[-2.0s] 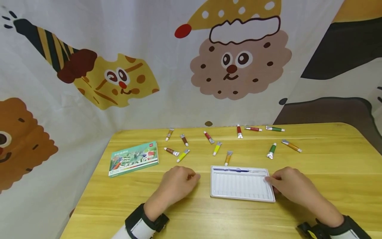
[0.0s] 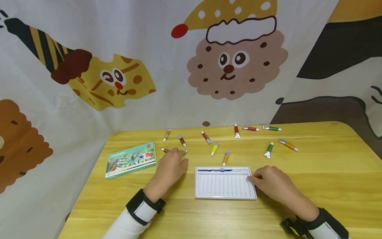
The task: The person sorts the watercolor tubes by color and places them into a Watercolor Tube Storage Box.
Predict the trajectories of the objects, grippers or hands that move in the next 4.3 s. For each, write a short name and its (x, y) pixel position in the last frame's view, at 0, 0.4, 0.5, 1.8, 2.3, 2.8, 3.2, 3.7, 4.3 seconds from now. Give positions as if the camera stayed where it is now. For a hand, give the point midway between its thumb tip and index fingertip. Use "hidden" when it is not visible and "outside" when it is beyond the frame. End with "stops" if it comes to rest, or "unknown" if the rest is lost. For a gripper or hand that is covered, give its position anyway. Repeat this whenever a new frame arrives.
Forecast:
yellow paint tube: (183, 154) (183, 153) (184, 153) hidden (190, 163) (198, 178) (200, 183) (202, 184) (202, 186)
left hand: (188, 159) (185, 157) (185, 157) (186, 155) (194, 161) (202, 176) (203, 182) (202, 184) (204, 186)

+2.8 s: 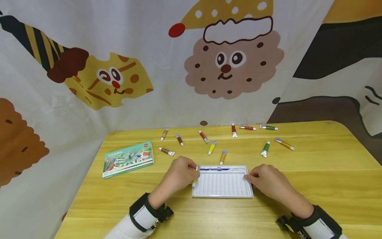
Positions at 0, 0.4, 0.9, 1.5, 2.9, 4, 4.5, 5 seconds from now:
yellow paint tube: (196, 177) (198, 182) (199, 183) stops
left hand: (199, 175) (200, 181) (199, 183) (201, 185) (201, 180) (200, 188) (199, 187) (200, 175)

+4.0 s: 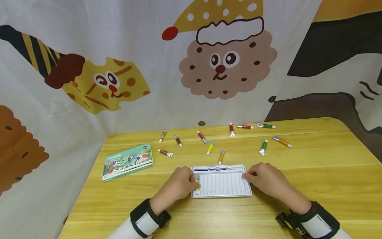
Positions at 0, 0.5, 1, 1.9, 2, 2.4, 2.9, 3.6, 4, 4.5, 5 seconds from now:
yellow paint tube: (210, 148) (210, 148) (210, 148) (210, 148) (210, 148) (212, 147) (209, 150) (196, 155) (197, 175) (200, 185) (201, 185)
left hand: (198, 188) (198, 187) (198, 175) (213, 142) (213, 143) (211, 153) (208, 155) (198, 161) (199, 177) (200, 184) (201, 184)

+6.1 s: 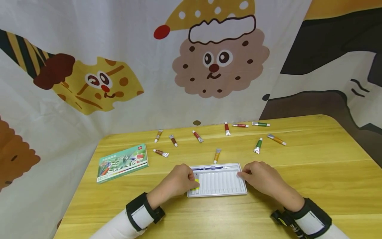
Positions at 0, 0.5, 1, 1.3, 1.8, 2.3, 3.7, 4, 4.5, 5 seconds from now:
reddish-brown paint tube: (161, 153) (161, 153) (161, 153) (161, 153) (161, 153) hidden (174, 159) (183, 164) (195, 182) (199, 185)
left hand: (197, 188) (197, 188) (198, 187) (197, 188) (186, 171) (167, 157) (178, 160) (188, 166) (200, 178) (202, 180)

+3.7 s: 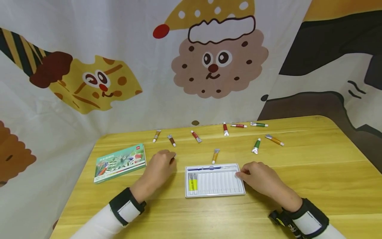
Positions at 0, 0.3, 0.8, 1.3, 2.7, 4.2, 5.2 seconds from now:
reddish-brown paint tube: (173, 159) (181, 164) (194, 182) (197, 185) stops
left hand: (177, 160) (187, 166) (198, 178) (201, 180) (202, 190) (179, 141) (172, 144)

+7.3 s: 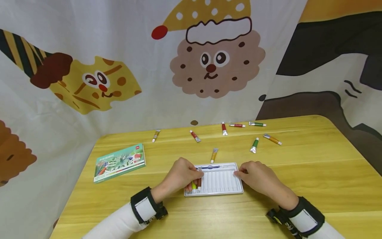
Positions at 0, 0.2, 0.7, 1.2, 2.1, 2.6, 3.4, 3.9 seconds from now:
left hand: (203, 180) (203, 181) (202, 182) (202, 185) (203, 185) (194, 171) (168, 137) (157, 138)

